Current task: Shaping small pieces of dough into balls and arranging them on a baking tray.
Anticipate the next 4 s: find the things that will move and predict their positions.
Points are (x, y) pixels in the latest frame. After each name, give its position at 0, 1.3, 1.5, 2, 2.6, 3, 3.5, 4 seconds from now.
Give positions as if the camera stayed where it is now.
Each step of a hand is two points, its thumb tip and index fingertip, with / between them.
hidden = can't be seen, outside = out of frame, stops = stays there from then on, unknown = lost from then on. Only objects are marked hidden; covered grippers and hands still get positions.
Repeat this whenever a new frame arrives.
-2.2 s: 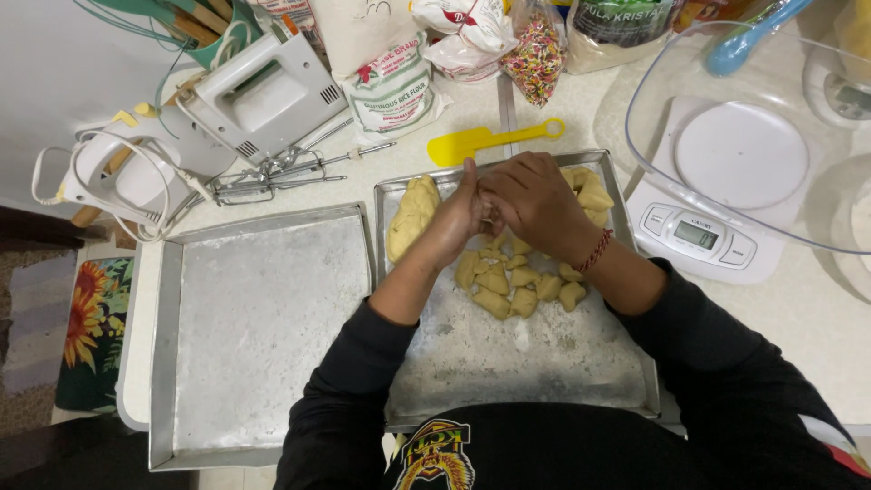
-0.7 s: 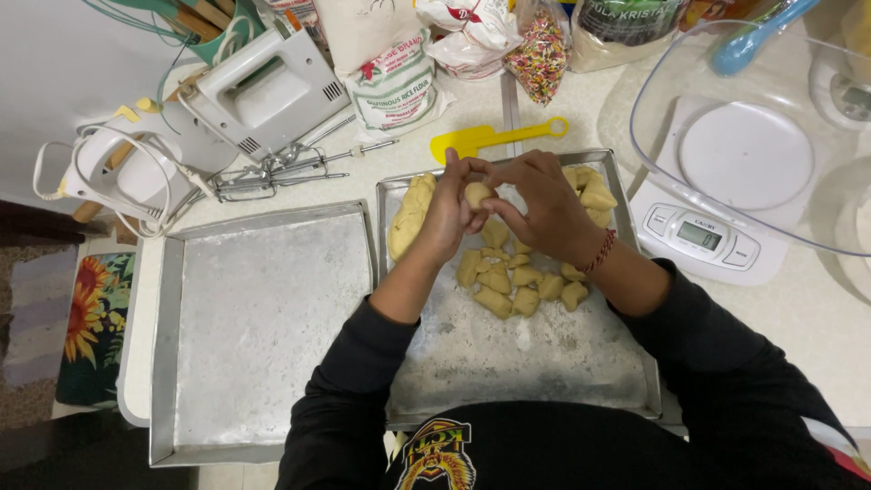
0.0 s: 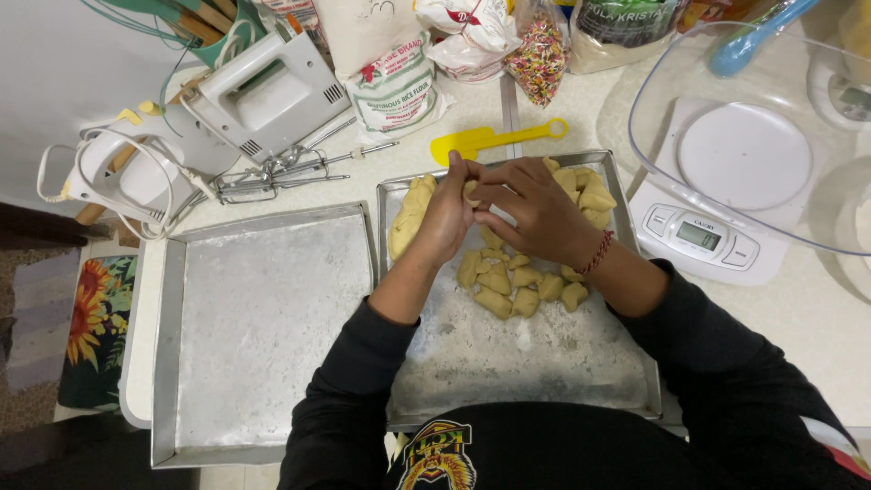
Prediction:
small yellow dough ball: (472, 192) (483, 194) (485, 192) (473, 207) (480, 197) (485, 190) (491, 182) (495, 185)
left hand: (451, 150)/(486, 180) (471, 157)/(503, 183) (469, 158)/(497, 193) (468, 152)/(498, 189) (451, 150)/(498, 168) (477, 165)/(513, 184) (476, 163)/(509, 174) (485, 170)/(515, 179)
right hand: (470, 213)/(472, 195) (472, 209)/(480, 177) (478, 203)/(482, 178) (473, 207)/(476, 200) (471, 210)/(465, 189) (479, 197)/(483, 173) (482, 192)/(482, 164) (486, 194)/(488, 167)

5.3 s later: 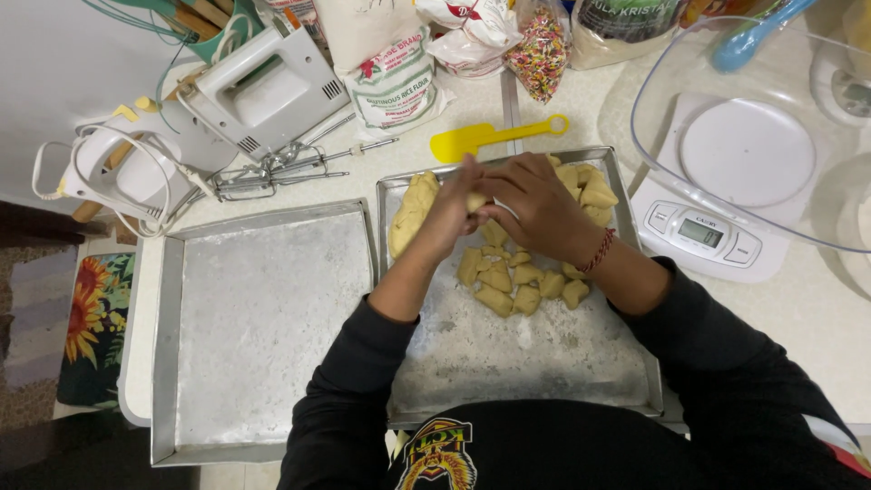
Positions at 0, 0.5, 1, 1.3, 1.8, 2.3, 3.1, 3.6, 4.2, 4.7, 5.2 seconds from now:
left hand: (467, 153)/(498, 178) (464, 155)/(501, 189) (466, 150)/(484, 196) (456, 147)/(496, 175) (447, 146)/(486, 208) (454, 149)/(499, 192) (449, 145)/(510, 165) (477, 158)/(496, 202) (470, 153)/(491, 193) (450, 151)/(502, 176) (481, 167)/(501, 194)

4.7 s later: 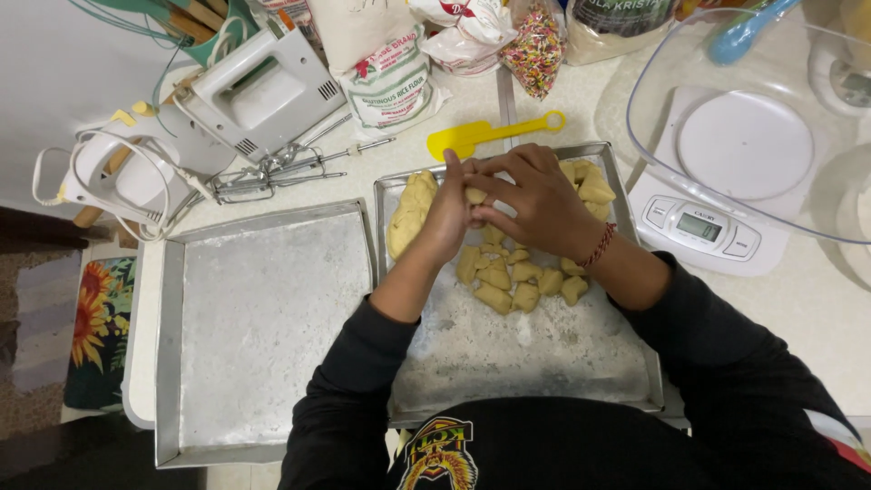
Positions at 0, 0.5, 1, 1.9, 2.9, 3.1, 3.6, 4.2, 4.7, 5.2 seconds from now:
small yellow dough ball: (475, 195) (480, 189) (485, 184) (486, 186) hidden hidden (585, 129) (727, 162) (601, 181) (357, 239)
left hand: (446, 149)/(499, 173) (477, 164)/(498, 192) (473, 155)/(486, 193) (476, 159)/(499, 180) (479, 163)/(500, 188) (479, 165)/(498, 194) (493, 173)/(500, 185) (512, 227)/(505, 215) (511, 201)/(493, 215) (376, 242)/(365, 228)
right hand: (470, 205)/(467, 180) (474, 203)/(481, 176) (480, 193)/(477, 163) (482, 194)/(479, 167) (475, 203)/(478, 173) (476, 203)/(479, 177) (583, 145)/(591, 115) (736, 165)/(732, 157) (603, 191)/(612, 162) (514, 237)/(517, 213)

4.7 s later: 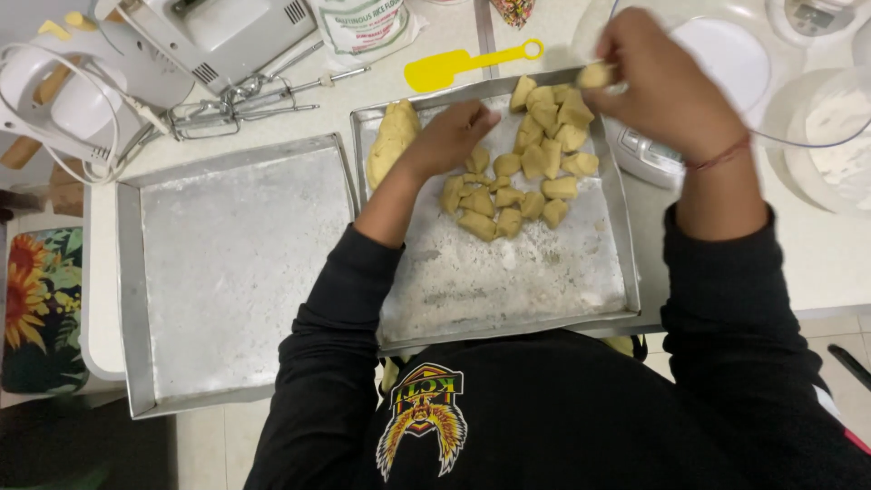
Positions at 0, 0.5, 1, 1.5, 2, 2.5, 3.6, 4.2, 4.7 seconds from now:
small yellow dough ball: (593, 76) (341, 159) (297, 193) (285, 190) stops
yellow dough chunk: (476, 159) (476, 159) (468, 151) (460, 145) (467, 144) (473, 143) (519, 155) (687, 75) (689, 76)
left hand: (499, 114)/(480, 132) (361, 163)/(349, 149) (308, 211)/(293, 177) (434, 115)/(465, 123) (434, 101)/(482, 143) (449, 89)/(489, 156) (502, 131)/(476, 166) (501, 138)/(468, 165) (506, 134)/(480, 160)
right hand: (593, 93)/(602, 59) (504, 150)/(506, 124) (487, 169)/(461, 141) (461, 165)/(450, 117) (468, 159)/(461, 137) (469, 153)/(465, 123) (511, 167)/(514, 158) (706, 47)/(693, 49) (709, 53)/(719, 36)

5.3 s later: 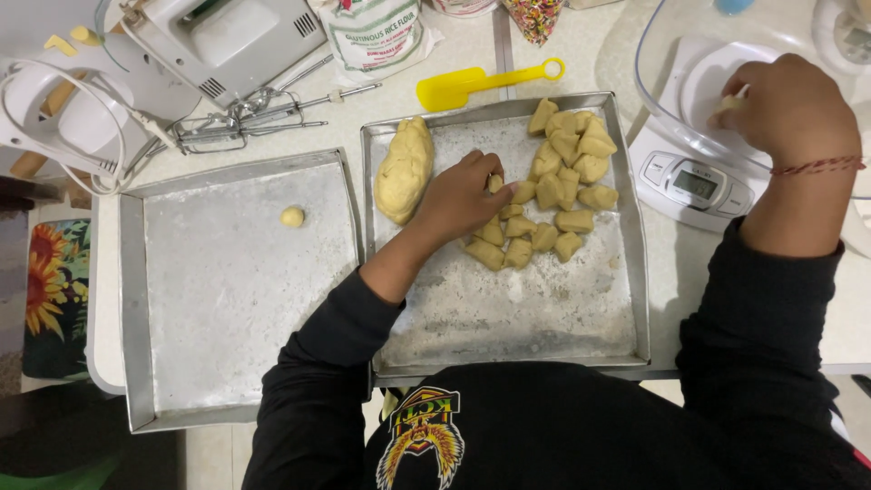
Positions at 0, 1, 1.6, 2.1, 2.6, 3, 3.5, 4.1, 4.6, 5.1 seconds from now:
yellow dough chunk: (728, 106) hidden (523, 176) (592, 121) (719, 107) (719, 107) (723, 105) (724, 104) (550, 120) (498, 160)
small yellow dough scrap: (495, 182) (484, 170) (481, 168) (486, 176) (491, 183) (487, 180) (487, 179) (491, 185) hidden hidden
left hand: (515, 186)/(496, 185) (510, 161)/(507, 175) (513, 153)/(502, 191) (501, 157)/(490, 195) (505, 181)/(508, 200) (500, 184)/(500, 185) (504, 176)/(497, 164) (507, 185)/(498, 177) (499, 156)/(493, 152) (484, 136)/(522, 160)
right hand: (715, 123)/(728, 111) (493, 177)/(485, 155) (502, 178)/(512, 169) (583, 125)/(570, 113) (776, 77)/(745, 69) (739, 91)/(748, 71) (714, 114)/(719, 80) (725, 119)/(720, 101) (539, 150)/(543, 102) (491, 173)/(491, 142)

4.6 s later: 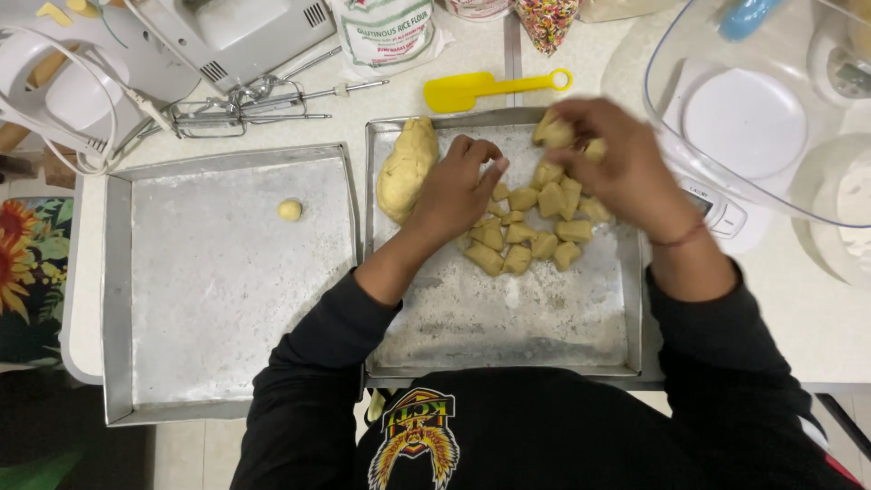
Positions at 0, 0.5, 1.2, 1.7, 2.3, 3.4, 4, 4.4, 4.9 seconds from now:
yellow dough chunk: (558, 133) (503, 169) (485, 172) hidden hidden hidden hidden hidden hidden
left hand: (504, 165)/(497, 160) (492, 145)/(526, 170) (473, 139)/(501, 166) (499, 154)/(507, 177) (501, 155)/(497, 170) (543, 125)/(534, 134) (561, 129)/(553, 140) (517, 143)/(512, 145) (509, 150)/(505, 159)
right hand: (546, 163)/(553, 115) (494, 181)/(497, 150) (489, 185)/(478, 158) (491, 190)/(494, 155) (489, 182)/(493, 165) (536, 176)/(540, 152) (564, 180)/(572, 159) (517, 186)/(523, 167) (511, 183)/(512, 170)

